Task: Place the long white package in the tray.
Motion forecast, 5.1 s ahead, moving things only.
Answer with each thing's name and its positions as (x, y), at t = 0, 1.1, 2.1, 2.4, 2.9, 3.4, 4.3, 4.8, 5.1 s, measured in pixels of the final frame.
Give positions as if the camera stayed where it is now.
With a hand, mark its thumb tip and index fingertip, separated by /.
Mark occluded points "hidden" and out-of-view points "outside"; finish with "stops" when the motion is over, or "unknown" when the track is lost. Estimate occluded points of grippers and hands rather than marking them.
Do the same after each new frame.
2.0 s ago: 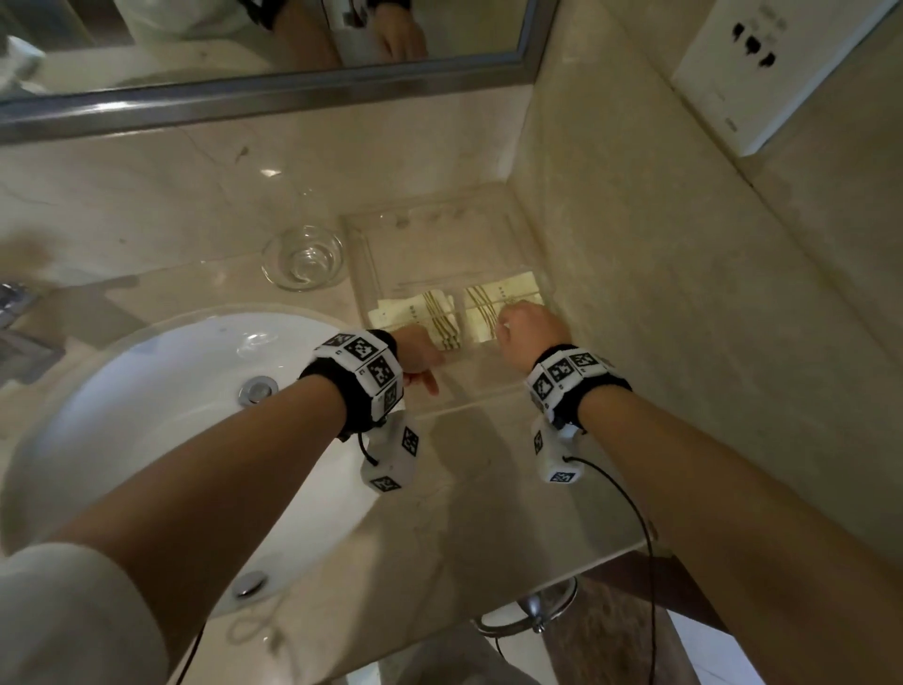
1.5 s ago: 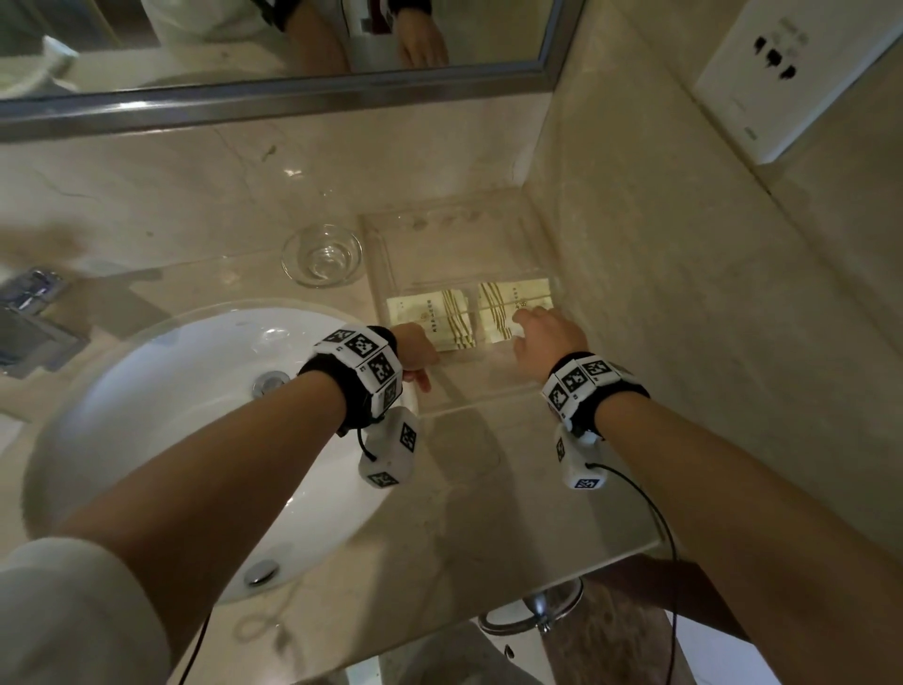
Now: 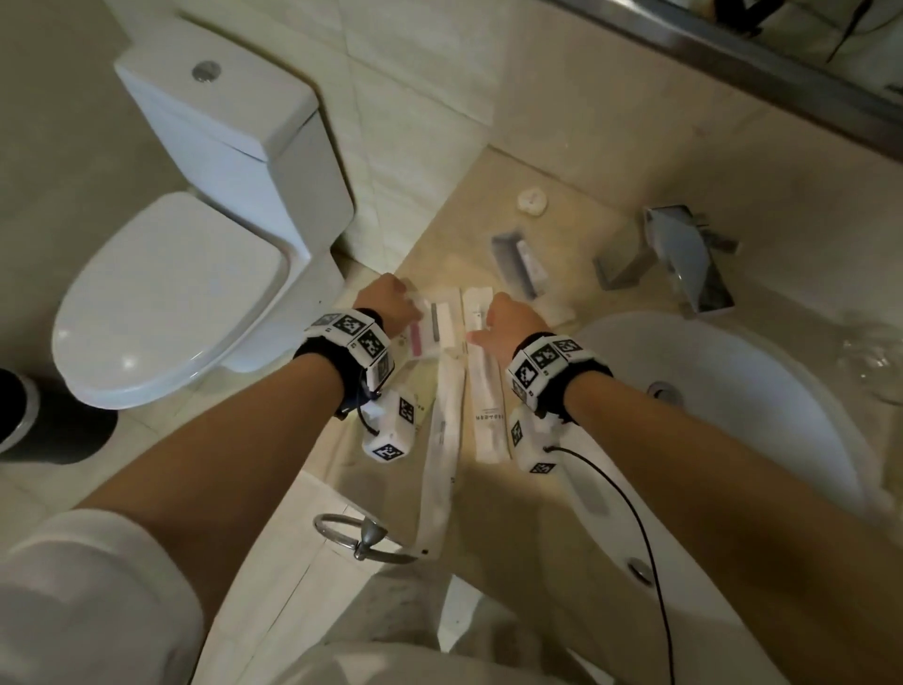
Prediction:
narrow long yellow packet: hidden (419, 339) (503, 283) (726, 386) outside outside outside hidden hidden
small sachet with pink stripe: (435, 326) (453, 299) (447, 287) stops
left hand: (422, 313)/(404, 296) (408, 354)/(400, 330) (486, 284)/(470, 272) (698, 379)/(675, 363) outside outside (759, 316)/(749, 329) (392, 352)/(385, 362) (384, 382)/(387, 386)
right hand: (469, 332)/(486, 317) (453, 298)/(457, 253) (514, 273)/(523, 264) (743, 372)/(755, 373) outside outside (866, 344)/(845, 352) (451, 345)/(455, 332) (438, 360)/(452, 318)

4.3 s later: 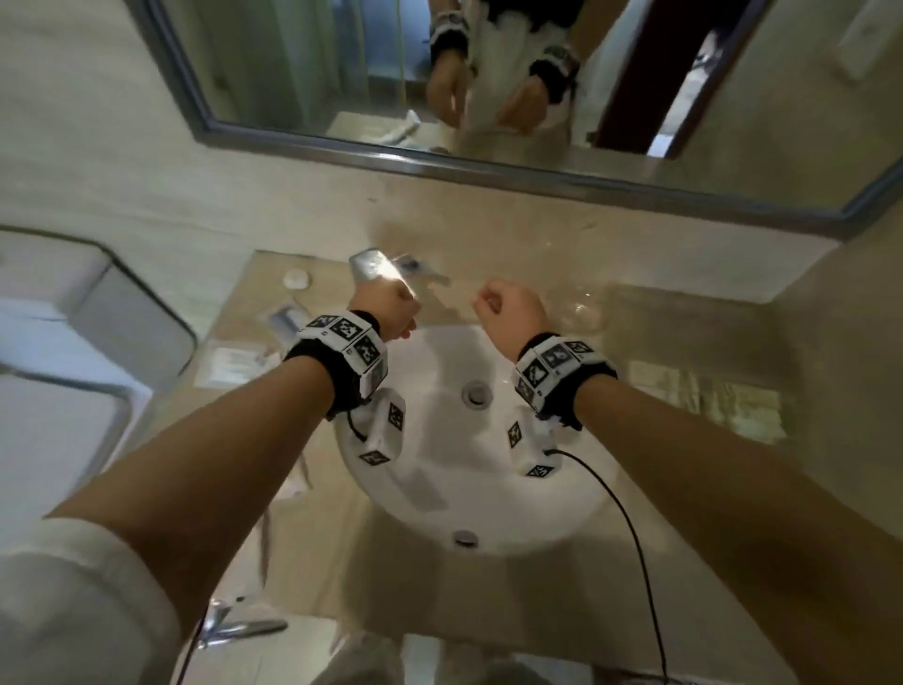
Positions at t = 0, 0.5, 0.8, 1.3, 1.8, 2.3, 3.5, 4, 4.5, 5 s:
wide long yellow packet: (206, 463) (206, 463) (206, 463) (214, 462) (202, 430) (287, 332) (698, 447) (685, 448) (675, 438) (658, 433)
left hand: (414, 303)/(415, 314) (164, 434)/(166, 446) (174, 465)/(181, 469) (191, 450)/(197, 446) (200, 445)/(194, 440) (259, 384)/(260, 372) (657, 435)/(661, 426) (651, 438)/(649, 418) (638, 426)/(649, 399) (634, 383)/(626, 375)
right hand: (475, 297)/(474, 307) (217, 409)/(226, 398) (228, 429)/(238, 390) (243, 411)/(253, 387) (236, 367)/(233, 364) (308, 299)/(320, 284) (762, 453)/(773, 443) (735, 456)/(753, 445) (721, 451)/(740, 447) (745, 397)/(743, 405)

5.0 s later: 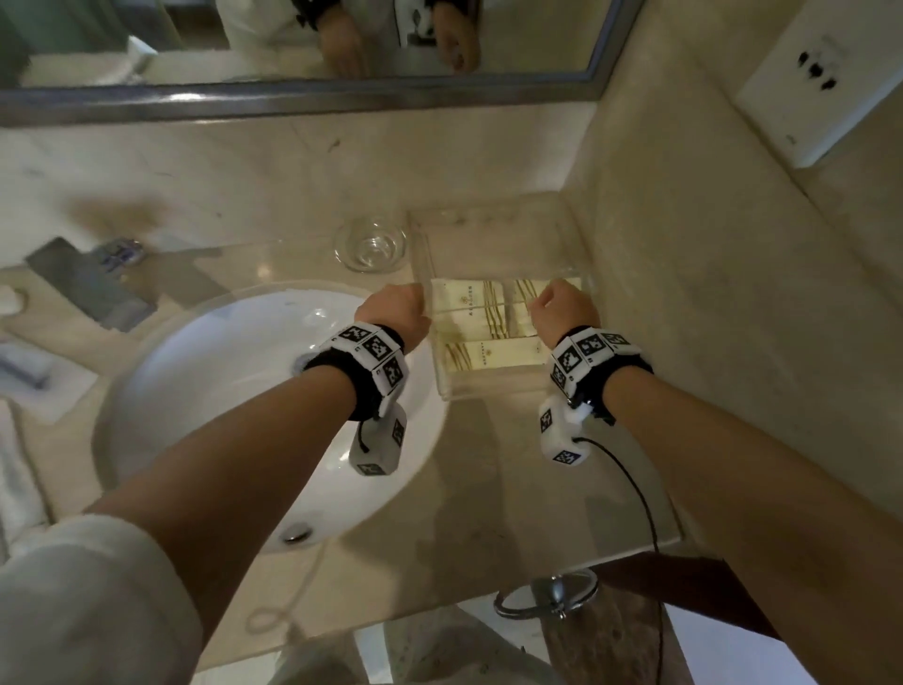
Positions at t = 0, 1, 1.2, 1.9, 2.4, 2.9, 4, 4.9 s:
long white package: (17, 487) (17, 487) outside outside (359, 280) (523, 349) (496, 376) (496, 376)
long white package with lettering: (11, 501) (11, 501) (11, 501) (11, 501) (11, 501) (11, 501) (11, 501) outside
left hand: (422, 314)/(419, 307) outside outside outside (338, 310)/(348, 288) (490, 356)/(487, 336) (202, 300)/(212, 306) outside
right hand: (536, 296)/(540, 303) outside outside outside (413, 231)/(426, 236) (594, 325)/(606, 326) (290, 252)/(296, 258) outside/(24, 471)

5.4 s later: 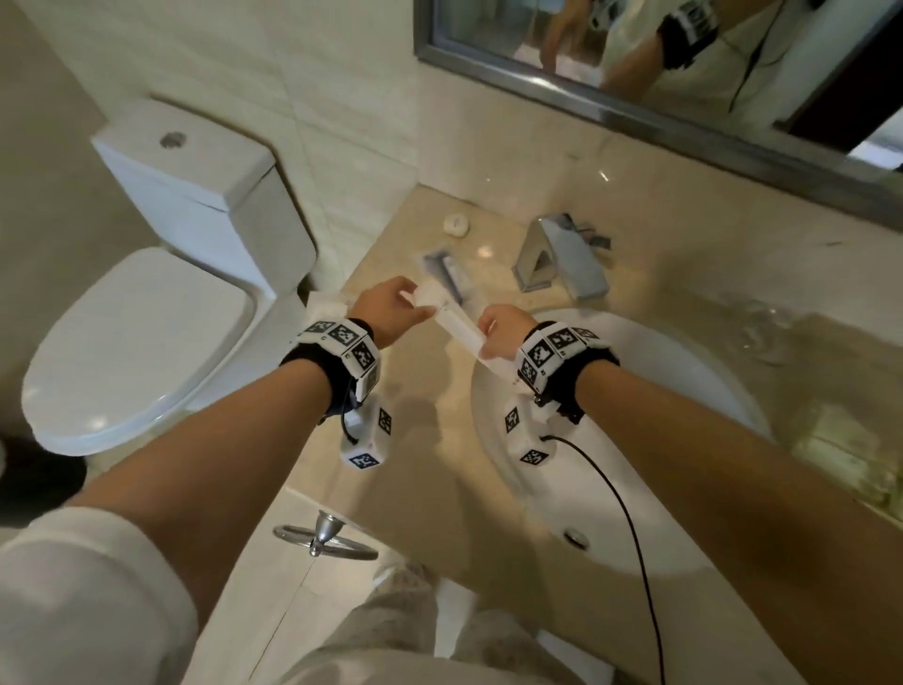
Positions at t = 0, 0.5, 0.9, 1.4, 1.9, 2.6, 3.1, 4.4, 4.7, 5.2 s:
long white package with lettering: (463, 329) (736, 387) outside outside outside outside stops
small sachet with pink stripe: (327, 308) (327, 308) (327, 308) (327, 308) (327, 308) (327, 308) (327, 308) (620, 378) (750, 435) (892, 511)
left hand: (434, 309)/(418, 296) (694, 351)/(686, 350) (874, 467)/(864, 470) (852, 513)/(854, 504) (845, 510)/(841, 507) (650, 275)/(644, 284) (305, 292)/(305, 294) (621, 369)/(629, 367) (747, 433)/(768, 436) (850, 481)/(843, 470)
right hand: (484, 352)/(483, 334) (720, 418)/(705, 400) outside outside outside (723, 300)/(710, 313) (385, 293)/(395, 308) (645, 342)/(633, 347) (798, 416)/(766, 435) outside

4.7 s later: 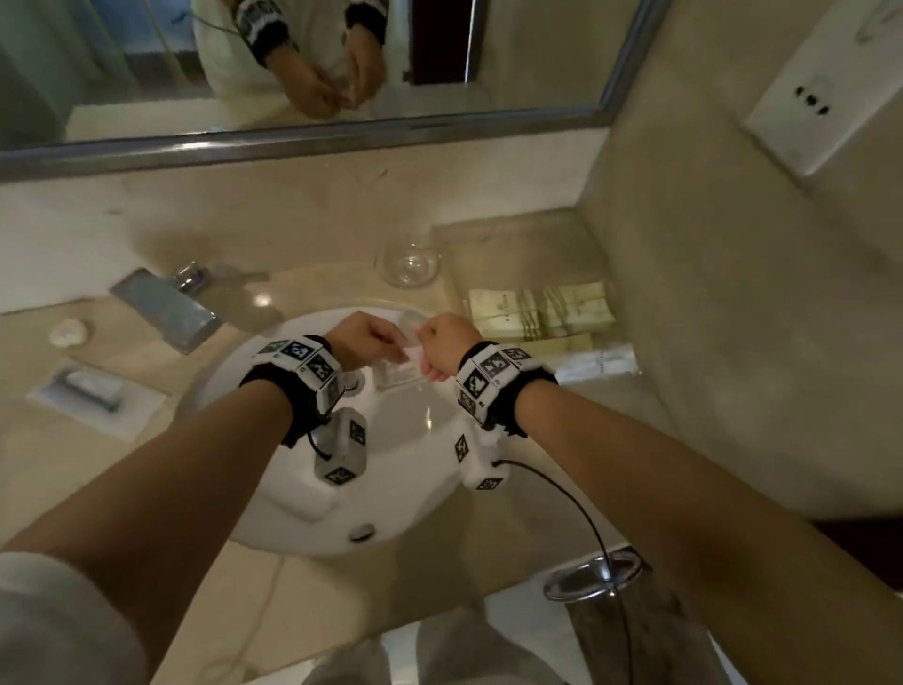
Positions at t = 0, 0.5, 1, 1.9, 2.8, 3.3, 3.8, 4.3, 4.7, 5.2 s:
small sachet with pink stripe: (399, 362) (525, 345) (535, 337) (508, 352) stops
translucent razor packet: (96, 397) (96, 397) (96, 397) (96, 397) (96, 397) (109, 391) (124, 416) (243, 423) (369, 379) (535, 359)
left hand: (400, 361)/(407, 355) (495, 341)/(491, 336) (497, 331)/(505, 324) (436, 313)/(441, 314) (29, 429)/(43, 431) (19, 465)/(34, 470) (39, 432)/(26, 398) (206, 433)/(205, 430) (332, 376)/(324, 373) (484, 296)/(482, 334)
right hand: (418, 325)/(419, 350) (542, 343)/(542, 325) (557, 331)/(556, 347) (534, 325)/(547, 333) (71, 393)/(94, 388) (111, 424)/(105, 393) (133, 377)/(110, 395) (255, 385)/(246, 404) (387, 356)/(407, 363) (572, 325)/(561, 321)

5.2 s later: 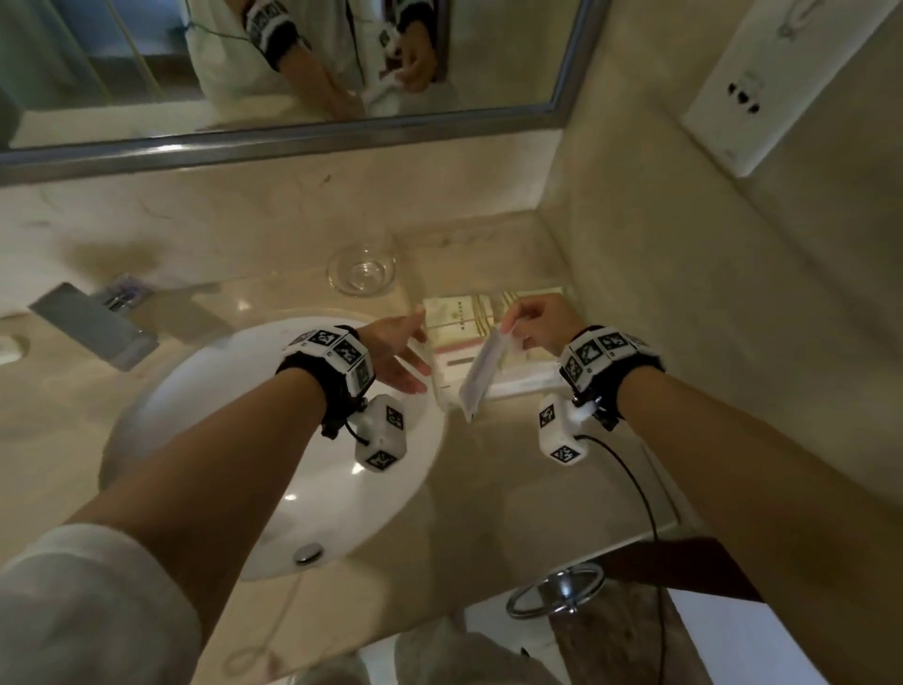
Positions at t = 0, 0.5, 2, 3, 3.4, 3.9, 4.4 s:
long white package: (519, 384) (519, 384) (519, 384) (519, 384) (515, 376) (506, 353) (493, 319)
long white package with lettering: (519, 376) (519, 376) (519, 376) (519, 376) (514, 368) (505, 347) (492, 312)
small sachet with pink stripe: (460, 362) (460, 362) (460, 362) (460, 362) (469, 353) (464, 329) (454, 298)
translucent razor packet: (484, 370) (518, 312) (527, 349) (525, 356) (522, 344) (513, 325) (506, 289)
clear plastic tray: (501, 347) (501, 347) (501, 347) (506, 346) (500, 333) (496, 315) (487, 284)
stack of small yellow sachets: (533, 302) (533, 302) (533, 302) (533, 302) (530, 292) (526, 279) (514, 251)
left hand: (427, 305)/(429, 344) (486, 305)/(471, 303) (454, 304)/(460, 295) (478, 383)/(465, 321) (476, 396)/(468, 312) (454, 377)/(464, 302) (438, 331)/(444, 283)
right hand: (521, 334)/(506, 330) (552, 309)/(560, 300) (522, 346)/(531, 326) (530, 415)/(504, 333) (538, 377)/(515, 308) (514, 364)/(501, 297) (515, 322)/(503, 292)

